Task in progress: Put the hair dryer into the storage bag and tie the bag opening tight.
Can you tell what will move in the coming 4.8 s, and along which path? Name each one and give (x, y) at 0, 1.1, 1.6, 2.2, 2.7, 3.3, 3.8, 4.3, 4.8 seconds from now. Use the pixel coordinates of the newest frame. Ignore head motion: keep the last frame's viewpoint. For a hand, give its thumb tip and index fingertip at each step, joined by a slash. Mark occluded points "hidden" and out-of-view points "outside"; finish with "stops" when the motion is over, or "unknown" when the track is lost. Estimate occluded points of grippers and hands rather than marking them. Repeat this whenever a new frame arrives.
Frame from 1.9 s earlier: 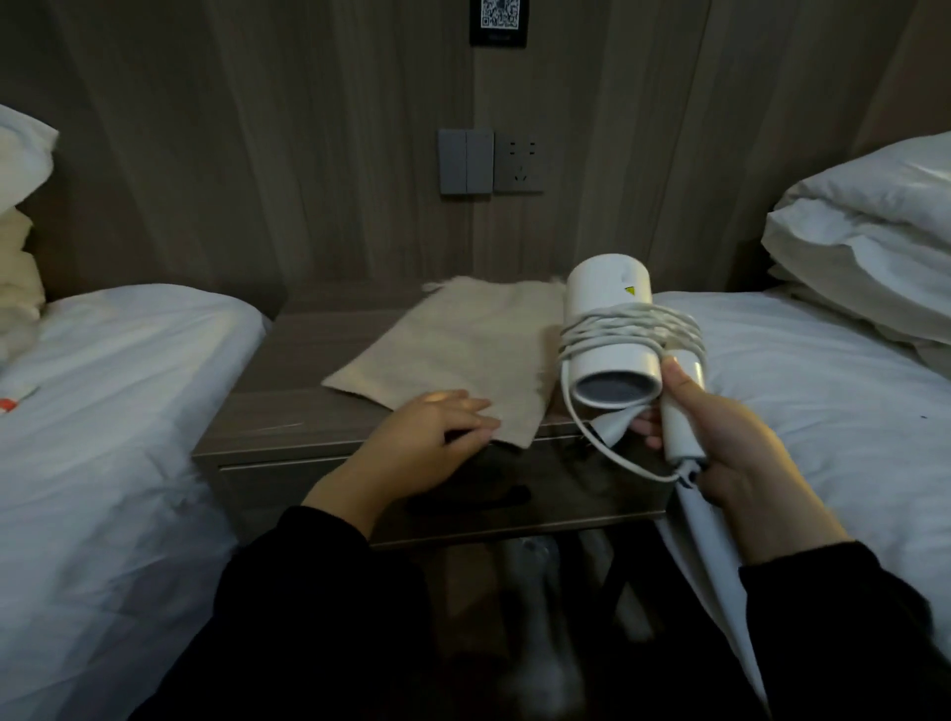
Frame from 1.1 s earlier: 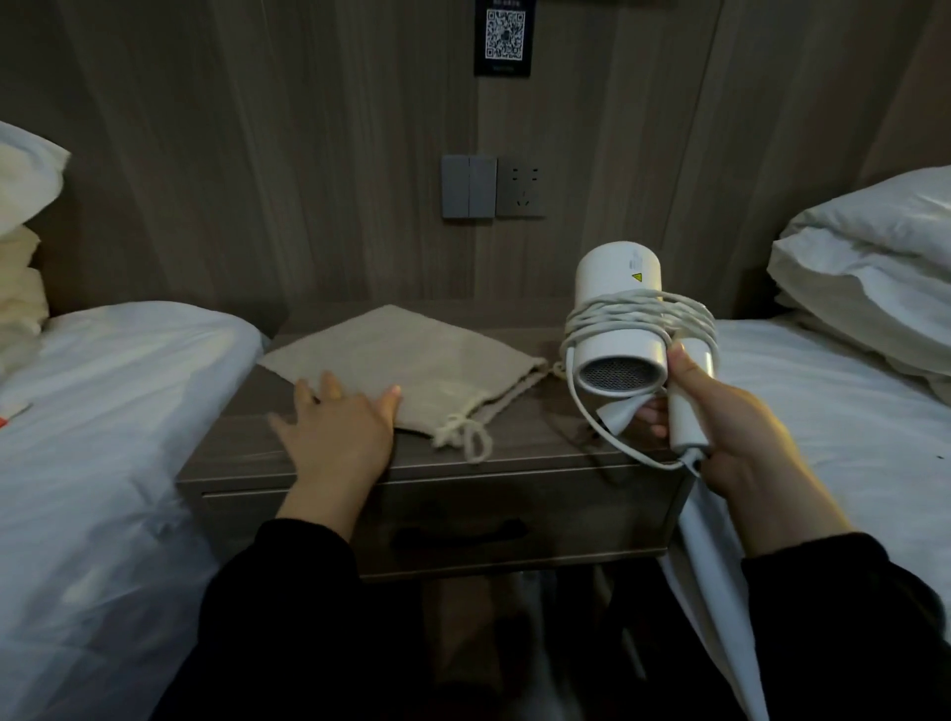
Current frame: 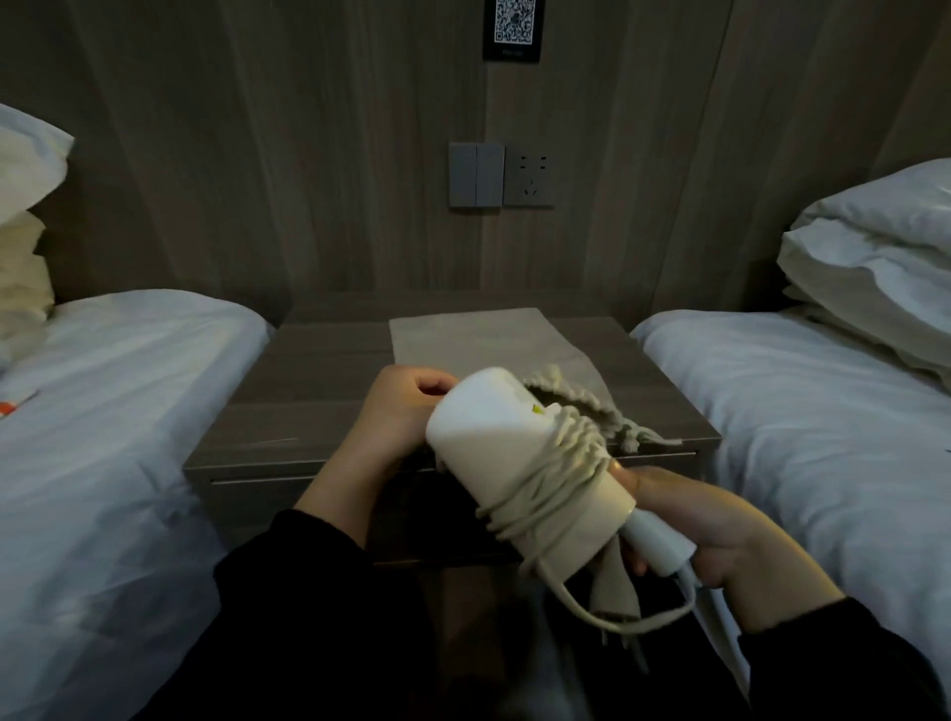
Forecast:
white hair dryer with wrapped cord: (542, 476) (564, 467) (577, 423) (579, 422) (578, 429) (594, 419) (593, 427) (561, 410) (547, 401)
beige drawstring storage bag: (498, 349) (475, 346) (518, 344) (545, 336) (499, 335) (568, 344) (530, 356) (522, 343) (516, 340)
left hand: (464, 407)/(473, 408) (531, 407)/(542, 411) (494, 417)/(494, 405) (515, 373)/(533, 378) (615, 344)/(617, 354) (523, 391)/(517, 366) (537, 446)/(531, 448) (476, 410)/(479, 411) (472, 411)/(475, 419)
right hand: (617, 494)/(578, 519) (587, 451)/(588, 496) (605, 423)/(590, 469) (603, 418)/(603, 458) (597, 414)/(601, 449) (615, 405)/(607, 444) (610, 407)/(600, 420) (590, 406)/(563, 394) (549, 421)/(532, 414)

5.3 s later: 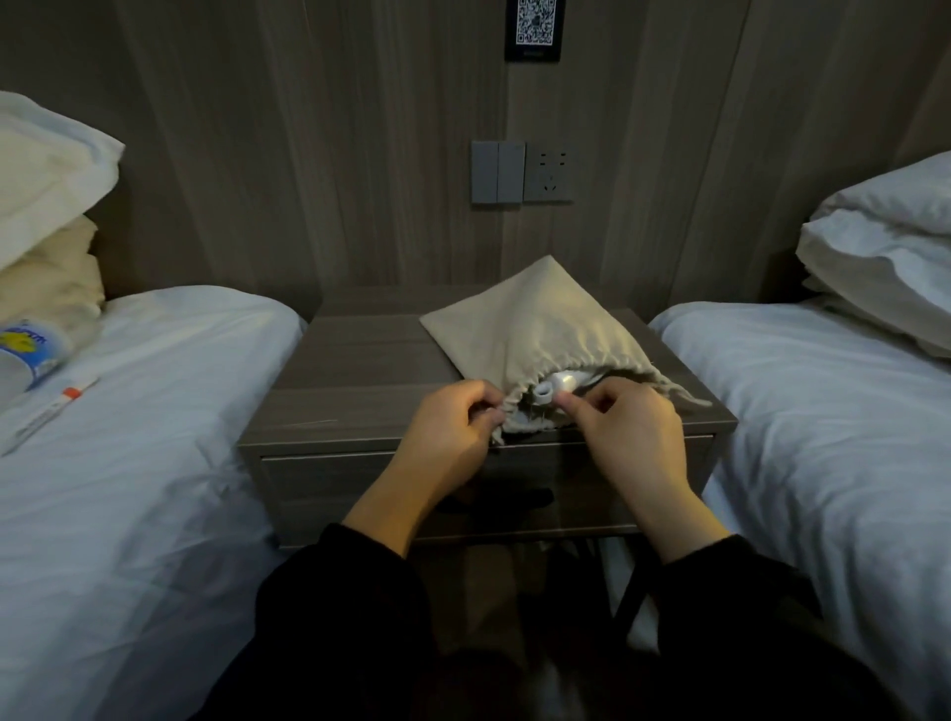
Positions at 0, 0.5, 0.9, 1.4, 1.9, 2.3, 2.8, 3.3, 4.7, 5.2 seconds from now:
beige drawstring storage bag: (535, 330) (538, 330) (535, 324) (557, 329) (561, 332) (564, 328) (563, 326) (556, 335) (563, 253) (574, 251)
left hand: (502, 405)/(506, 405) (488, 383)/(492, 387) (496, 393)/(500, 393) (537, 381)/(527, 309) (542, 424)/(554, 302) (561, 407)/(543, 295) (555, 360)/(533, 315) (504, 409)/(494, 388) (462, 81)/(465, 80) (430, 47)/(435, 26)
right hand: (553, 389)/(580, 412) (558, 423)/(586, 342) (554, 412)/(581, 365) (605, 405)/(625, 350) (630, 391)/(614, 379) (629, 379)/(611, 382) (644, 381)/(638, 386) (644, 429)/(616, 400) (688, 82)/(680, 100) (775, 57)/(753, 84)

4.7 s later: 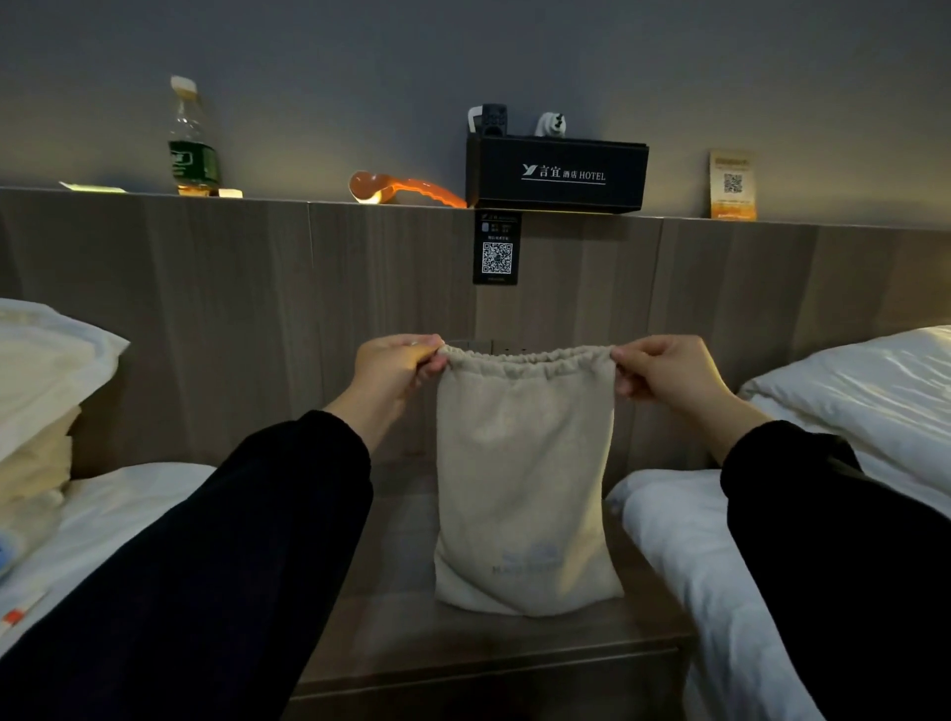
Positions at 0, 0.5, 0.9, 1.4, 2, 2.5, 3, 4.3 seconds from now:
beige drawstring storage bag: (525, 483) (533, 488) (489, 514) (480, 499) (497, 531) (492, 519) (477, 517) (484, 517)
left hand: (438, 341)/(441, 345) (413, 326)/(418, 320) (454, 297)/(466, 293) (435, 284)/(444, 276) (523, 444)/(513, 393) (474, 440)/(500, 409) (486, 364)/(488, 373) (455, 365)/(433, 400)
right hand: (613, 352)/(609, 363) (673, 345)/(662, 357) (468, 410)/(450, 344) (446, 395)/(448, 400) (515, 376)/(506, 392) (525, 414)/(532, 374) (506, 401)/(509, 386) (549, 413)/(566, 438)

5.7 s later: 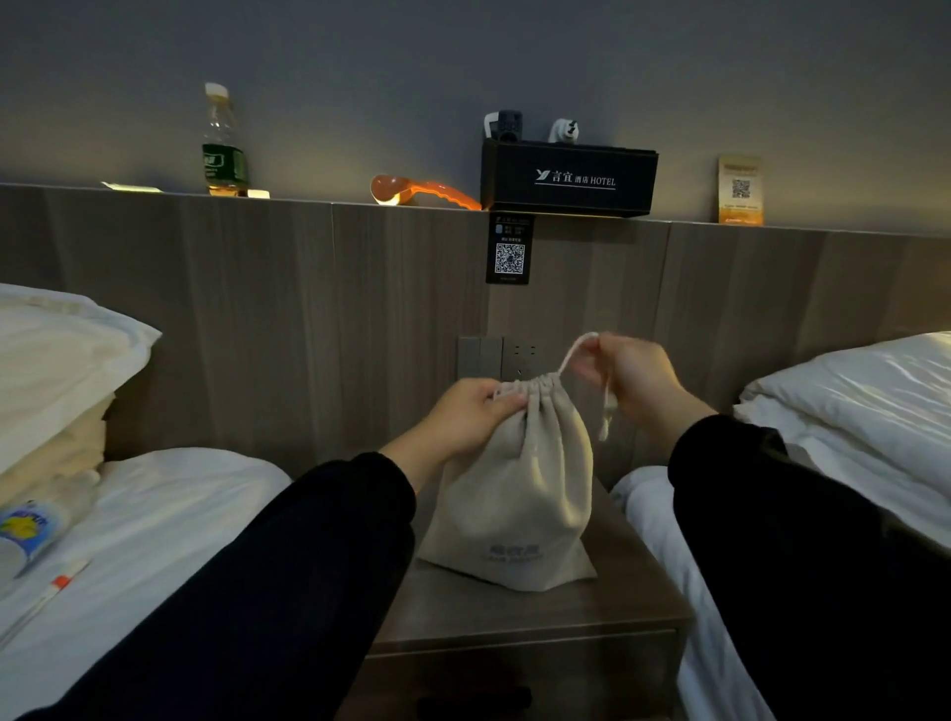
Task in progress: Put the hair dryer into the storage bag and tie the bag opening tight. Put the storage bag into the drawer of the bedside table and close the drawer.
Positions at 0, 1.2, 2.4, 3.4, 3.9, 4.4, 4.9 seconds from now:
beige drawstring storage bag: (517, 491) (521, 537) (650, 584) (609, 677) outside (579, 702) (490, 705)
wooden bedside table drawer: (478, 688) (478, 688) outside outside stops
left hand: (527, 391)/(522, 414) (508, 547)/(514, 492) (492, 700)/(510, 677) (448, 645)/(468, 679) (499, 662)/(525, 717) (484, 656)/(511, 700) (444, 663)/(459, 687)
right hand: (598, 345)/(584, 354) (552, 544)/(518, 459) (716, 611)/(708, 614) (687, 668)/(663, 660) (627, 715)/outside (660, 664)/(660, 679) (540, 667)/(536, 669)

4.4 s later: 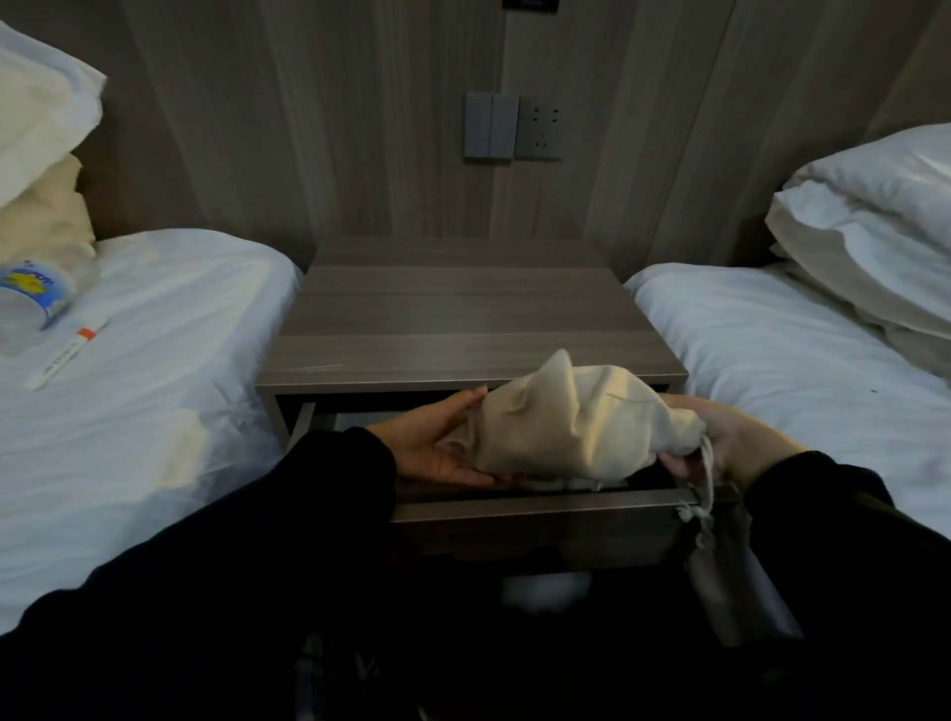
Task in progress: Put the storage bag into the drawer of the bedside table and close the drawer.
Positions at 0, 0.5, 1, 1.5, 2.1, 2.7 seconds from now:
beige drawstring storage bag: (572, 425) (493, 435) (489, 447) (505, 448) (499, 448) (500, 425)
wooden bedside table drawer: (483, 543) (483, 543) (483, 543) (483, 543) (483, 543) (485, 496)
left hand: (489, 392)/(511, 425) (452, 407)/(465, 422) (423, 438)/(425, 403) (481, 494)/(500, 436) (481, 477)/(485, 434) (482, 473)/(494, 441)
right hand: (649, 404)/(647, 412) (538, 410)/(534, 413) (542, 458)/(552, 438) (601, 470)/(625, 483) (556, 438)/(559, 412) (569, 488)/(575, 464)

